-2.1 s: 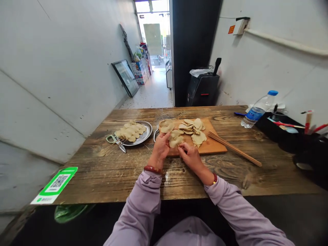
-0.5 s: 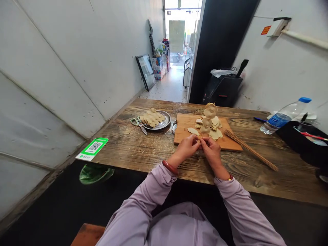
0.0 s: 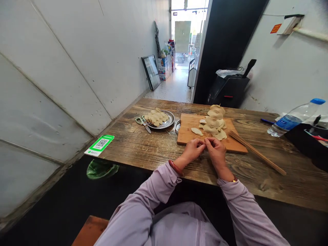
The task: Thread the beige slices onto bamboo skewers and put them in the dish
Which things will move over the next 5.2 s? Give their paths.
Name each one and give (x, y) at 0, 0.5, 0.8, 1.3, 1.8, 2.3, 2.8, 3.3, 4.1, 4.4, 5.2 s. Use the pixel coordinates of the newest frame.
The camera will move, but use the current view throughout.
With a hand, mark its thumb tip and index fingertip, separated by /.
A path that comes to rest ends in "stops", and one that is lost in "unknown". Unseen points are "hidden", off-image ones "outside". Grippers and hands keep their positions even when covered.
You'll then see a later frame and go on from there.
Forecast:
bamboo skewer loaded with beige slices: (214, 122) (186, 114) (160, 114) (157, 116) (154, 117) (158, 116) stops
single bamboo skewer: hidden hidden hidden hidden hidden hidden hidden (221, 137) (206, 112) (202, 121) (208, 125)
bundle of bamboo skewers: (257, 153) (257, 153) (257, 153) (257, 153) (257, 153) (258, 147) (253, 148) (245, 152) (259, 153) (263, 157) (265, 156)
left hand: (206, 145)/(205, 148) (177, 136)/(176, 139) (155, 129)/(152, 131) unknown
right hand: (205, 139)/(205, 141) (201, 141)/(199, 138) (200, 141)/(198, 138) (201, 141)/(198, 138) (199, 139)/(197, 137) (239, 134)/(237, 131) (239, 137)/(237, 136) (224, 141)/(223, 141) (244, 139)/(242, 136) (247, 136)/(243, 132) (228, 126)/(222, 124)

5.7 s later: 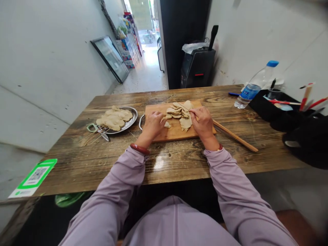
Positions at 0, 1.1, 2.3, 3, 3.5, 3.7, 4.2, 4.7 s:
single bamboo skewer: (197, 118) (188, 119) (178, 135) (180, 141) (174, 138) (173, 137) (175, 141) (198, 127)
oval beige slice: (168, 117) (157, 120) (166, 128) (165, 126) (151, 120) (152, 121) (153, 120) (159, 122)
left hand: (166, 120)/(167, 119) (157, 120)/(158, 117) (169, 135)/(169, 121) (169, 129)/(170, 128) (157, 122)/(153, 125) (157, 123)/(154, 123) (155, 123)/(153, 123) (159, 126)/(159, 120)
right hand: (192, 112)/(188, 113) (184, 116)/(184, 116) (170, 126)/(171, 129) (170, 126)/(171, 127) (170, 135)/(164, 133) (169, 137)/(161, 132) (168, 138)/(161, 133) (186, 120)/(187, 122)

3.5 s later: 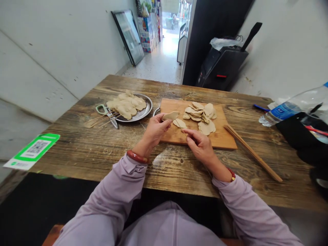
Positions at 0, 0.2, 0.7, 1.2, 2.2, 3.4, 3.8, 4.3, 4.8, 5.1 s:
single bamboo skewer: (192, 141) (191, 140) (192, 146) (218, 134) (211, 143) (196, 151) (196, 151) (196, 151) (195, 150) (194, 149)
oval beige slice: (171, 115) (172, 117) (173, 116) (177, 119) (177, 119) hidden hidden hidden hidden hidden
rounded beige slice: hidden hidden hidden (204, 127) (196, 125) (175, 118) stops
left hand: (177, 120)/(171, 121) (177, 121)/(172, 120) (175, 121)/(172, 119) (177, 124)/(177, 117) (187, 124)/(186, 123) (176, 124)/(177, 118) (175, 122)/(174, 116) (176, 121)/(173, 116) (177, 122)/(174, 118) (177, 123)/(174, 120)
right hand: (187, 138)/(181, 133) (186, 139)/(179, 131) (185, 140)/(177, 132) (207, 124)/(205, 125) (198, 126)/(201, 127) (186, 139)/(181, 130) stops

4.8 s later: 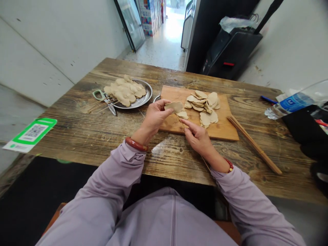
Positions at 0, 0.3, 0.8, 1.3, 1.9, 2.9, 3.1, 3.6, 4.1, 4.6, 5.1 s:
rounded beige slice: (174, 107) (174, 107) (175, 107) (178, 108) (176, 109) (179, 108) (180, 108) (181, 109) (181, 110) (179, 111) (182, 113)
left hand: (176, 110)/(173, 106) (176, 111)/(173, 107) (180, 111)/(175, 109) (180, 113)/(174, 109) (177, 107)/(173, 111) (179, 109)/(175, 112) (180, 109)/(175, 112) (180, 111)/(178, 113) (180, 109)/(179, 111) (181, 111)/(178, 113) (184, 114)/(179, 117)

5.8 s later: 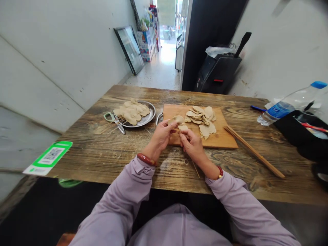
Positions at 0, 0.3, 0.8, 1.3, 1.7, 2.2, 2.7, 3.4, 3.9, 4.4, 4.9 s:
single bamboo skewer: (185, 146) (180, 144) (182, 147) (181, 148) (181, 147) (186, 144) (209, 139) (205, 136) (193, 137) (184, 142) (184, 142)
oval beige slice: hidden (181, 125) (181, 125) (181, 125) (181, 125) (181, 125) (181, 125) (184, 123) (174, 120) (163, 118) (164, 118)
rounded beige slice: (179, 120) (171, 116) (174, 119) (175, 121) (177, 122) (183, 127) (206, 120) (204, 120) (188, 127) (180, 132) (180, 132)
left hand: (180, 123)/(178, 123) (173, 119)/(171, 117) (174, 119)/(172, 119) (175, 119)/(173, 121) (178, 121)/(175, 123) (186, 127)/(184, 129) (176, 119)/(177, 120) (177, 121)/(177, 124) (171, 119)/(169, 118) (167, 120)/(166, 118) (167, 119)/(166, 116)

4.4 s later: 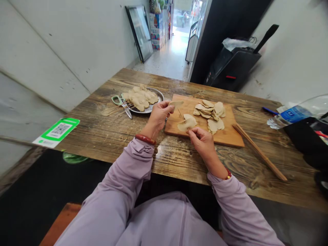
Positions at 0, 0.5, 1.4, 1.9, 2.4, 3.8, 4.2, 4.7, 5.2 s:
oval beige slice: (176, 104) (177, 104) (178, 107) (181, 108) (177, 107) (181, 108) stops
left hand: (176, 108)/(174, 106) (176, 107)/(175, 104) (179, 107)/(177, 107) (180, 109)/(178, 107) (176, 106)/(172, 105) (178, 109)/(177, 108) (180, 109)/(179, 107) (182, 109)/(177, 109) (181, 103)/(180, 108)

